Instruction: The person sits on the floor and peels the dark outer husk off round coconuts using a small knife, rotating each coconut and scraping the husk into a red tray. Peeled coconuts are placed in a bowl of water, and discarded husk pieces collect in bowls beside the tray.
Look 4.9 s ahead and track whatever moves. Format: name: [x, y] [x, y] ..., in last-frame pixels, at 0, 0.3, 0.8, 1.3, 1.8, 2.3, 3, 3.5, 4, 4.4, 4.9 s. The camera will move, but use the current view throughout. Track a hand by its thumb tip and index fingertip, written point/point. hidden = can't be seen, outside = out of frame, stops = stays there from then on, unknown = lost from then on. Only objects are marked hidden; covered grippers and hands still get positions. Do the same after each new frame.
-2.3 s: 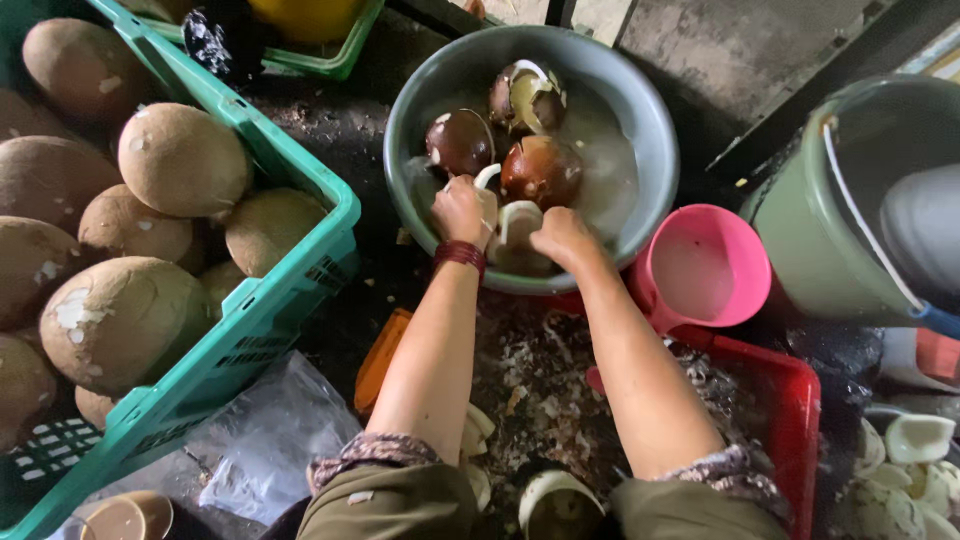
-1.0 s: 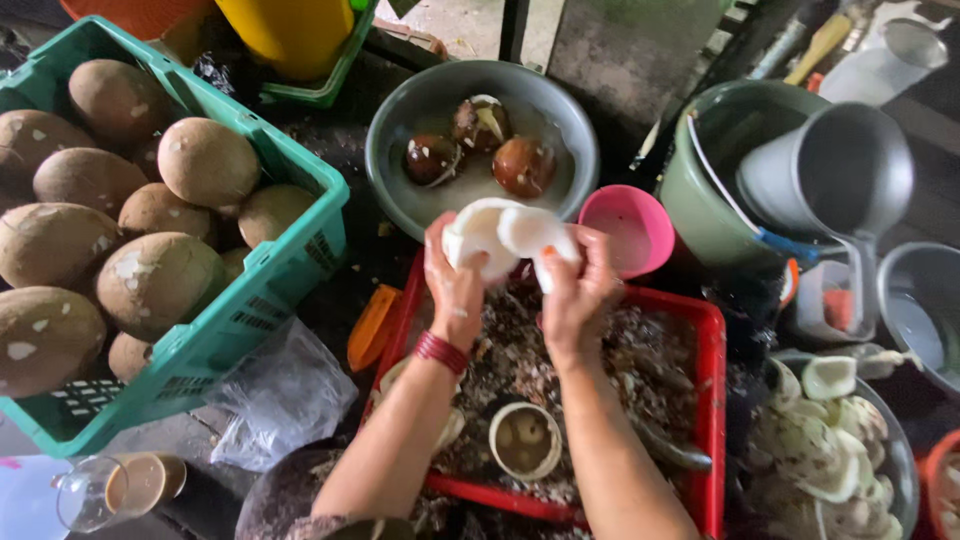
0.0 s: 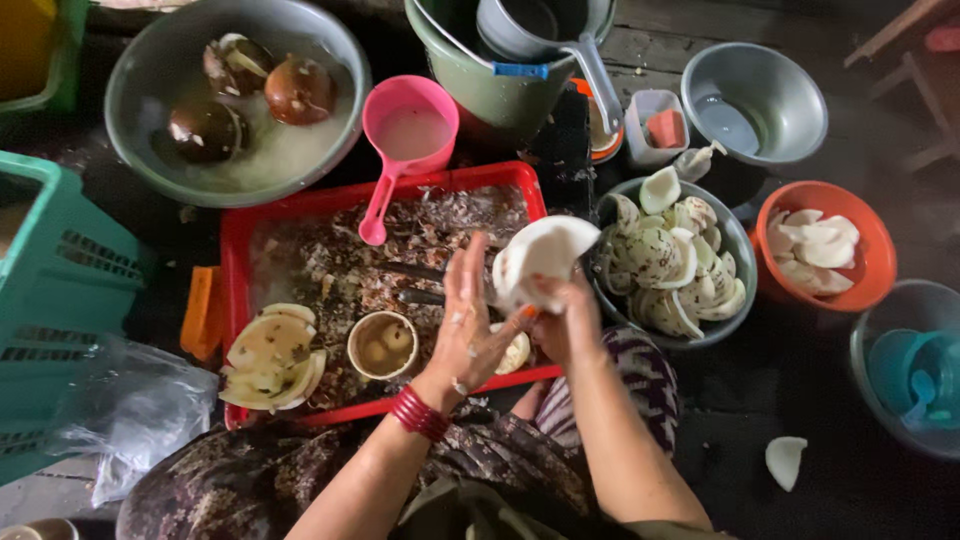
white coconut flesh pieces: [540, 261] [689, 277] [669, 271] [666, 251] stops
dark brown shelled coconut: [206, 131] [206, 131] [206, 131] [206, 131] [206, 131] [206, 131] [243, 108] [225, 118] [230, 125] [217, 135] [388, 312]
left hand: [526, 313]/[474, 237] [375, 298]/[328, 255] [322, 300]/[299, 272] [318, 297]/[297, 274] [270, 298]/[252, 278] [267, 282]/[251, 266] [288, 284]/[277, 269] [240, 149]/[145, 126] [273, 149]/[186, 90] [263, 160]/[175, 105] [405, 347]/[336, 285]
right hand: [541, 278]/[544, 250] [681, 293]/[675, 267] [656, 307]/[697, 260] [653, 296]/[687, 245] [535, 258]/[530, 224] [271, 184]/[254, 166] [233, 93]/[254, 92] [225, 69]/[216, 67] [249, 59]/[258, 40] [277, 117]/[278, 106] [424, 289]/[422, 264]

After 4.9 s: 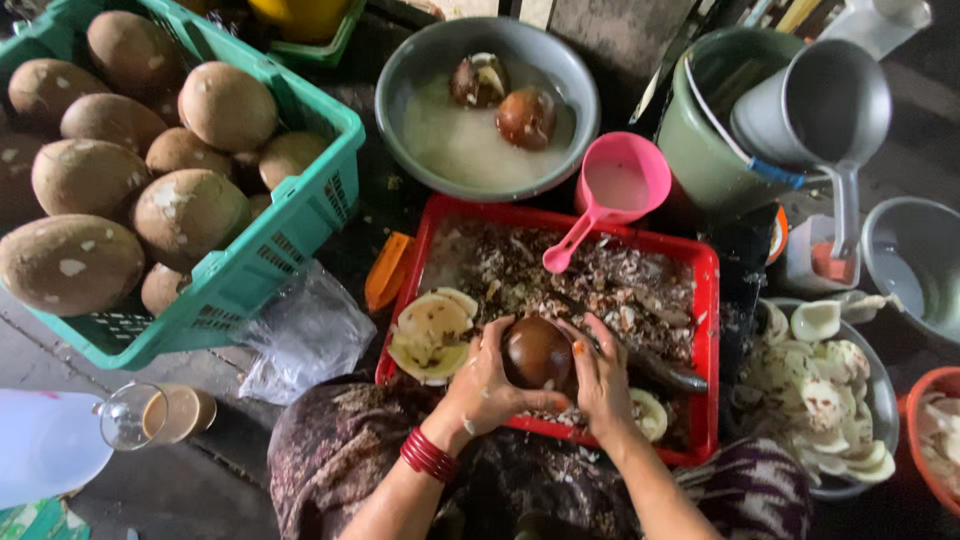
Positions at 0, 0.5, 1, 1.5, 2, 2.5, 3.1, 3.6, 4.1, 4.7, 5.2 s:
small black-handled peeling knife: [586, 348] [586, 348] [586, 348] [626, 350] [631, 339] [635, 343] [624, 344] [582, 345] [551, 334] [574, 331] [535, 356]
large wooden-handled knife: [633, 355] [624, 348] [645, 318] stops
left hand: [562, 400]/[508, 313] [533, 418]/[514, 320] [513, 396]/[505, 315] [511, 376]/[499, 315] [535, 412]/[508, 311] [535, 408]/[503, 311] [537, 407]/[507, 309] [534, 406]/[518, 320] [553, 389]/[508, 312] [556, 405]/[535, 318] [560, 390]/[543, 311]
right hand: [575, 346]/[576, 320] [666, 348]/[660, 341] [629, 337]/[630, 325] [611, 349]/[611, 333] [613, 335]/[620, 327] [614, 329]/[624, 328] [606, 341]/[594, 323] [579, 344]/[562, 334] [564, 337]/[549, 328] [564, 341]/[547, 336] [553, 349]/[551, 333]

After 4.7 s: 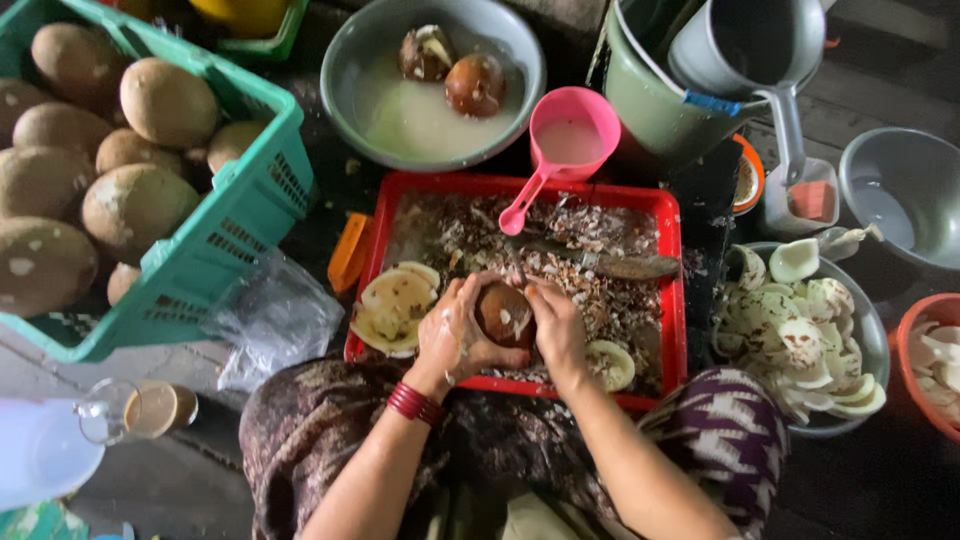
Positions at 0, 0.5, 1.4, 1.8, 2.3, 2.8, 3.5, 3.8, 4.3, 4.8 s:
small black-handled peeling knife: [521, 278] [481, 307] [521, 271] [521, 279] [528, 268] [537, 269] [526, 261] [527, 270] [528, 287] [483, 306]
left hand: [521, 359]/[494, 277] [525, 345]/[502, 270] [526, 354]/[512, 275] [525, 340]/[500, 273] [531, 350]/[509, 276] [524, 353]/[505, 255] [527, 348]/[507, 278] [527, 338]/[506, 276] [522, 341]/[493, 267] [527, 340]/[498, 275]
right hand: [525, 297]/[510, 295] [514, 305]/[512, 290] [530, 283]/[515, 288] [525, 291]/[521, 276] [525, 286]/[516, 289] [556, 293]/[536, 283] [528, 291]/[518, 284] [515, 304]/[519, 294] [526, 304]/[519, 301] [516, 301]/[517, 292]

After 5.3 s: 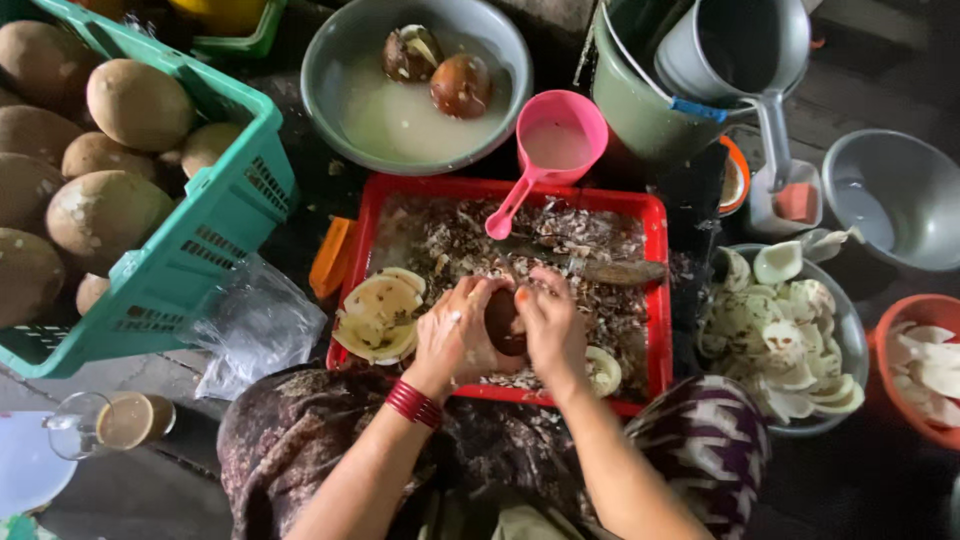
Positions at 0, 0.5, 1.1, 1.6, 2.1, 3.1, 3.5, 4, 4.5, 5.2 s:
dark brown shelled coconut: [499, 320] [489, 318] [491, 323] [488, 319] [485, 318] [481, 320] [495, 315] [479, 303] [488, 297] [497, 293]
small black-handled peeling knife: [511, 276] [507, 291] [511, 277] [491, 304] [500, 290] [516, 266] [539, 252] [476, 290] [547, 242] [522, 230]
left hand: [514, 349]/[504, 286] [511, 345]/[492, 284] [508, 367]/[486, 275] [506, 332]/[488, 274] [509, 346]/[487, 279] [499, 358]/[463, 272] [513, 357]/[485, 266] [509, 331]/[481, 263] [504, 344]/[472, 250] [507, 318]/[498, 245]
right hand: [525, 310]/[520, 303] [506, 300]/[500, 296] [524, 297]/[513, 297] [504, 300]/[502, 292] [498, 307]/[499, 292] [527, 286]/[505, 290] [532, 288]/[521, 277] [511, 291]/[506, 293] [542, 265]/[525, 267] [526, 258]/[513, 256]

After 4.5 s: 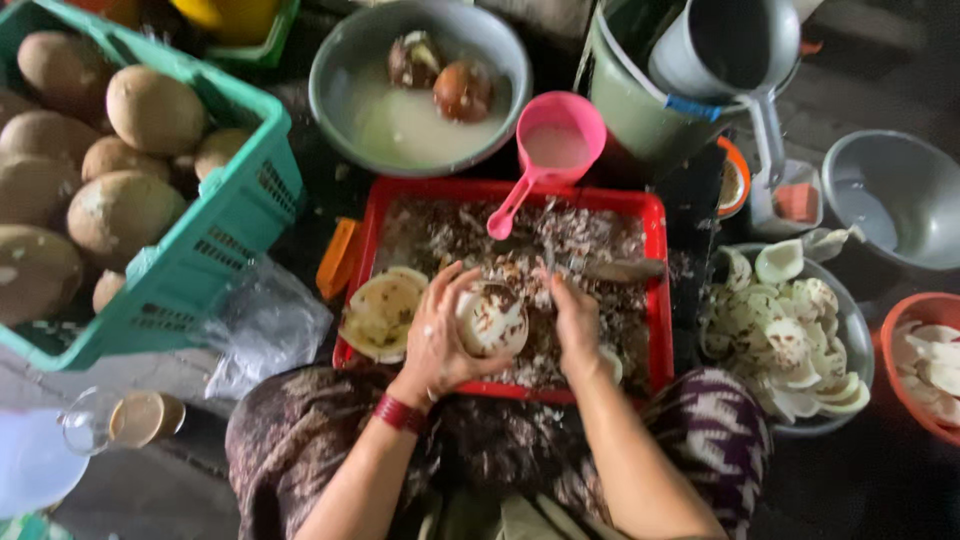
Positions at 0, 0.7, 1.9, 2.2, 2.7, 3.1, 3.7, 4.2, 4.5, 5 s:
small black-handled peeling knife: [549, 264] [525, 252] [513, 272] [509, 256] [521, 261] [532, 264] [513, 302] [479, 306] [455, 312] [513, 288]
left hand: [508, 365]/[476, 274] [511, 339]/[501, 269] [506, 353]/[473, 267] [501, 343]/[477, 268] [492, 336]/[475, 280] [497, 361]/[486, 272] [505, 343]/[480, 278] [510, 346]/[483, 279] [503, 335]/[476, 269] [505, 347]/[476, 268]
right hand: [544, 287]/[528, 288] [529, 280]/[517, 277] [518, 297]/[508, 297] [509, 289]/[493, 286] [497, 295]/[493, 279] [536, 288]/[515, 277] [511, 310]/[513, 295] [496, 306]/[504, 308] [502, 307]/[505, 301] [512, 307]/[510, 304]

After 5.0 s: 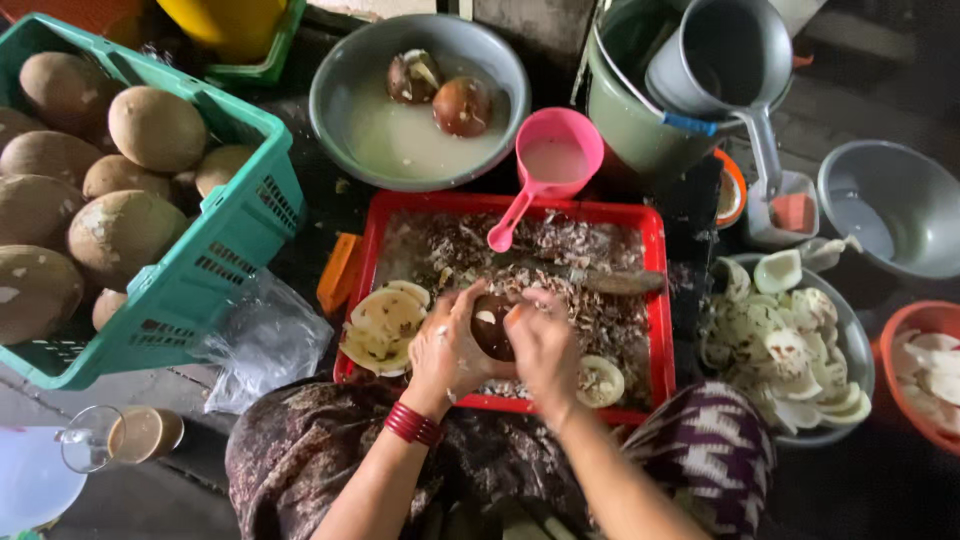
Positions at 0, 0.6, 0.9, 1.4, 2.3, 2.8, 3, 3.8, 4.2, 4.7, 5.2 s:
small black-handled peeling knife: [518, 300] [504, 273] hidden hidden [472, 328] [505, 276] [459, 326] [506, 276] [509, 291] [508, 273] [500, 310]
left hand: [511, 358]/[482, 281] [516, 376]/[493, 302] [513, 363]/[495, 300] [516, 352]/[487, 284] [506, 338]/[486, 278] [512, 356]/[490, 293] [508, 341]/[491, 285] [504, 354]/[481, 279] [497, 363]/[495, 283] [510, 368]/[489, 292] [511, 352]/[481, 290]
right hand: [517, 318]/[515, 315] [504, 303]/[494, 300] [508, 315]/[511, 304] [512, 304]/[508, 295] [504, 319]/[508, 305] [510, 293]/[500, 288] [496, 319]/[496, 303] [515, 286]/[508, 286] [525, 298]/[512, 299] [512, 299]/[497, 309] [508, 316]/[508, 300]

